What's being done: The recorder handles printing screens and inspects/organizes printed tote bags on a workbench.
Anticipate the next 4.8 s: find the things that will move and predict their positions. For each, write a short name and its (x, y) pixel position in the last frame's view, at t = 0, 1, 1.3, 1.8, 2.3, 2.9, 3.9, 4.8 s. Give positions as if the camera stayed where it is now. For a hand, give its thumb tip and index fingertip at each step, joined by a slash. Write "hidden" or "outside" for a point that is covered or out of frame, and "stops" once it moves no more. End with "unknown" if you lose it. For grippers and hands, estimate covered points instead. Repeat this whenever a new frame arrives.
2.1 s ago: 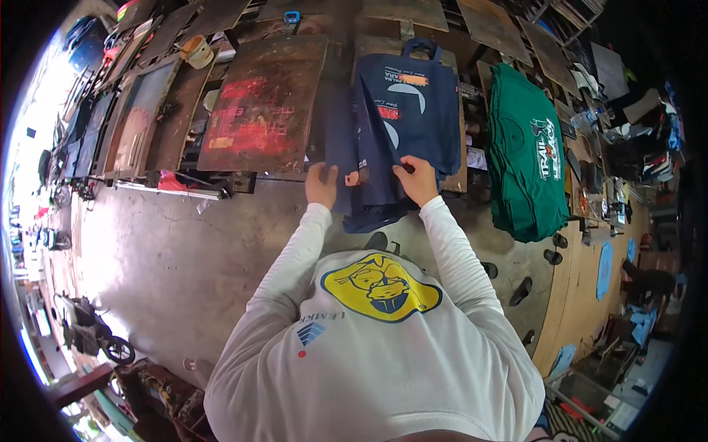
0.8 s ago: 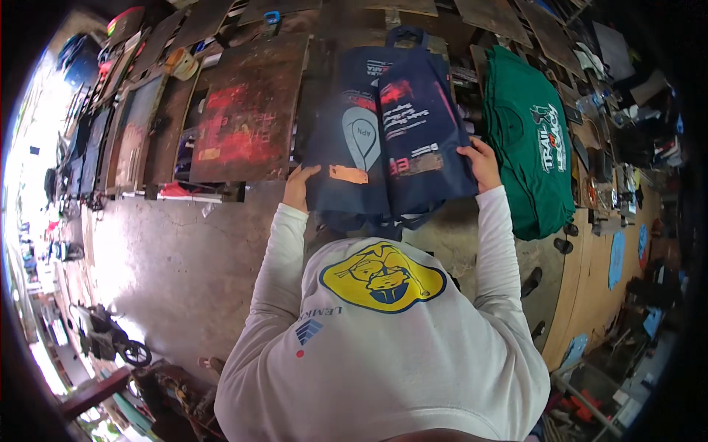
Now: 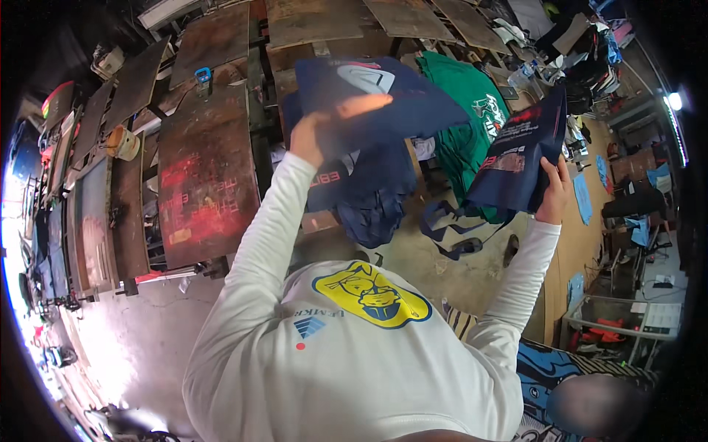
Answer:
navy tote bag with pin logo: (378, 99) (352, 171) (356, 170) (359, 171) (368, 177) (356, 207) (333, 308) (309, 313)
left hand: (323, 122)/(326, 116) (282, 196)/(280, 190) (293, 190)/(282, 178) (327, 227)/(319, 227) (326, 233)/(326, 231) (315, 285)/(313, 280) (325, 287)/(319, 279) (342, 318)/(334, 326)
right hand: (546, 160)/(548, 143) (388, 189)/(390, 178) (422, 225)/(420, 211) (435, 228)/(432, 220) (401, 230)/(393, 211) (390, 243)/(390, 213) (350, 323)/(344, 318) (358, 329)/(350, 316)

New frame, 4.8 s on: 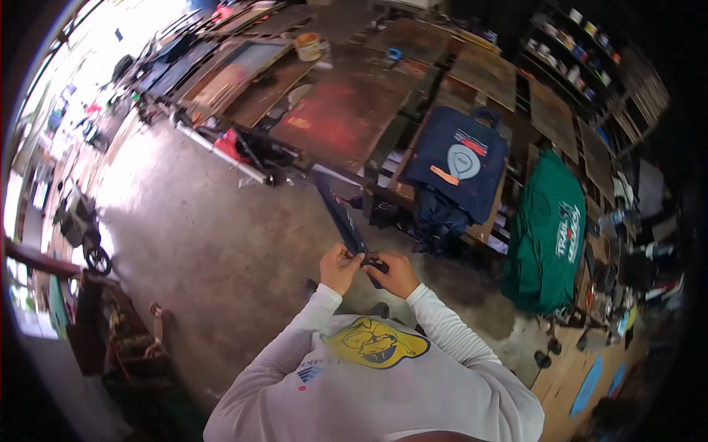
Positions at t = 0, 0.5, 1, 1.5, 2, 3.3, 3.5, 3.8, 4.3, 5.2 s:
navy tote bag with pin logo: (345, 227) (237, 216) (193, 235) (177, 218) (179, 181) (175, 160) (154, 162) (137, 179) (120, 187) (128, 174)
left hand: (362, 256)/(350, 257) (254, 238)/(252, 241) (198, 243)/(200, 242) (173, 219)/(171, 219) (175, 186)/(166, 185) (173, 161)/(167, 153) (159, 170)/(150, 158) (130, 176)/(127, 175) (129, 184)/(123, 175) (131, 179)/(126, 169)
right hand: (368, 269)/(371, 255) (272, 250)/(274, 242) (200, 249)/(203, 243) (180, 199)/(183, 200) (182, 172)/(184, 171) (177, 144)/(170, 144) (153, 157)/(147, 153) (136, 171)/(132, 173) (125, 172)/(122, 173) (132, 167)/(132, 162)

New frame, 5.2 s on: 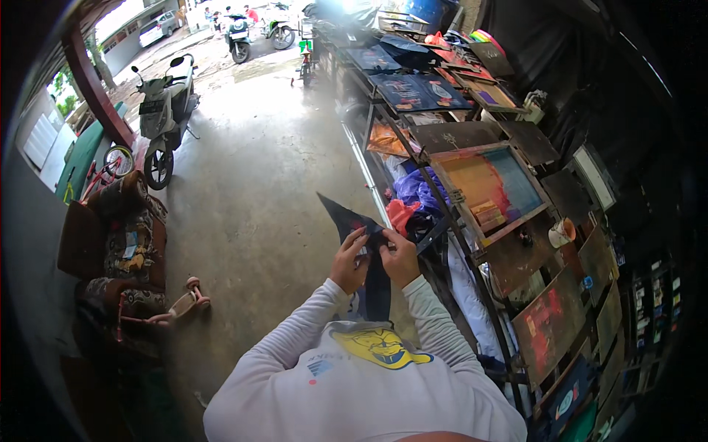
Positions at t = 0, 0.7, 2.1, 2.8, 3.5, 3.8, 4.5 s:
navy tote bag with pin logo: (365, 243) (425, 262) (385, 275) (334, 288) (384, 274) (404, 280) (445, 268)
left hand: (364, 255)/(367, 234) (354, 253)/(330, 237) (385, 283)/(385, 278) (341, 282)/(338, 277) (379, 274)/(382, 267) (402, 267)/(407, 261) (430, 261)/(436, 253)
right hand: (381, 243)/(381, 230) (458, 255)/(461, 241) (390, 287)/(389, 273) (342, 279)/(348, 277) (384, 278)/(386, 274) (409, 274)/(411, 268) (443, 267)/(446, 262)

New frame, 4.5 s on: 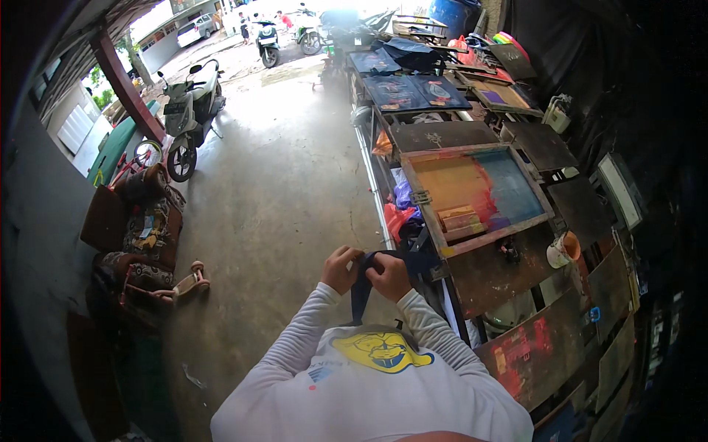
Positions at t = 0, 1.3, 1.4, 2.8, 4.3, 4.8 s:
navy tote bag with pin logo: (371, 273) (269, 276) (267, 276) (321, 272) (373, 241) (335, 219)
left hand: (355, 262)/(361, 255) (260, 280)/(258, 274) (258, 280)/(256, 273) (299, 273)/(299, 266) (329, 242)/(334, 235) (304, 221)/(302, 219)
right hand: (367, 271)/(374, 267) (275, 273)/(282, 258) (271, 274)/(278, 259) (320, 279)/(325, 276) (375, 242)/(377, 237) (341, 213)/(345, 210)

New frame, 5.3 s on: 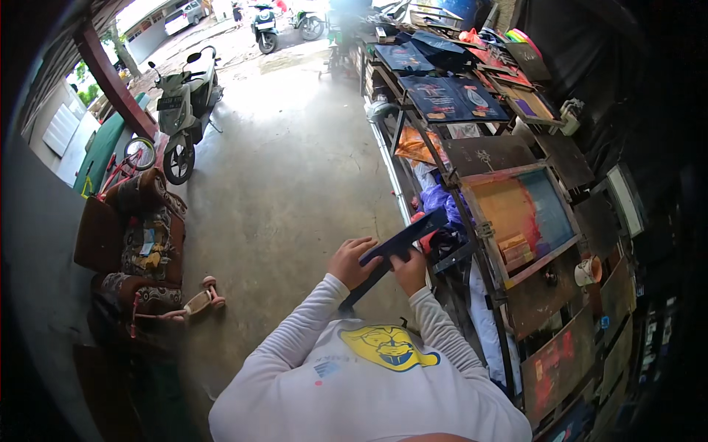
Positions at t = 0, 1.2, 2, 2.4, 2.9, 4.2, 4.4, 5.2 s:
navy tote bag with pin logo: (389, 252) (445, 280) (458, 294) (445, 289) (409, 330) (488, 404) (494, 413) (479, 435)
left hand: (373, 255)/(375, 246) (446, 276)/(446, 267) (451, 287)/(446, 284) (439, 295)/(431, 290) (389, 337)/(383, 330) (479, 411)/(471, 400) (488, 413)/(481, 409) (492, 425)/(480, 427)
right hand: (393, 254)/(396, 250) (457, 277)/(450, 274) (468, 284)/(465, 277) (451, 292)/(450, 287) (418, 320)/(420, 315) (484, 415)/(500, 405) (494, 421)/(507, 410) (486, 434)/(493, 432)

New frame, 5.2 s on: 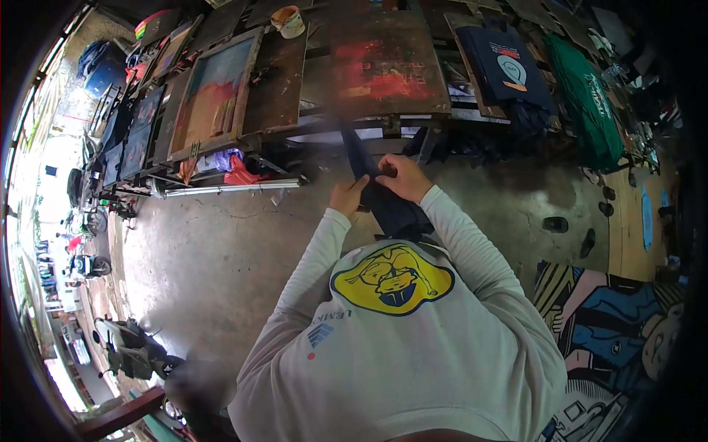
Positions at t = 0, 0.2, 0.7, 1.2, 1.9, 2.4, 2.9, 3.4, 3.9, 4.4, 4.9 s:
navy tote bag with pin logo: (378, 190) (361, 202) (348, 234) (353, 232) (460, 201) (526, 207) (538, 183) (492, 142) (411, 148) (420, 130) outside
left hand: (365, 173)/(370, 186) (354, 197)/(355, 212) (355, 240)/(346, 247) (379, 265)/(379, 246) (418, 149)/(424, 142) (509, 211)/(526, 205) (491, 166)/(512, 163) (454, 86)/(456, 83) (339, 156)/(340, 148) (342, 119)/(342, 100) (328, 3)/outside
right hand: (378, 181)/(383, 170) (365, 192)/(371, 181) (361, 221)/(365, 212) (385, 227)/(381, 208) (520, 220)/(520, 200) (555, 204)/(558, 196) (580, 182)/(582, 178) (546, 174)/(546, 172) (468, 142)/(467, 139) (486, 113)/(482, 106) outside

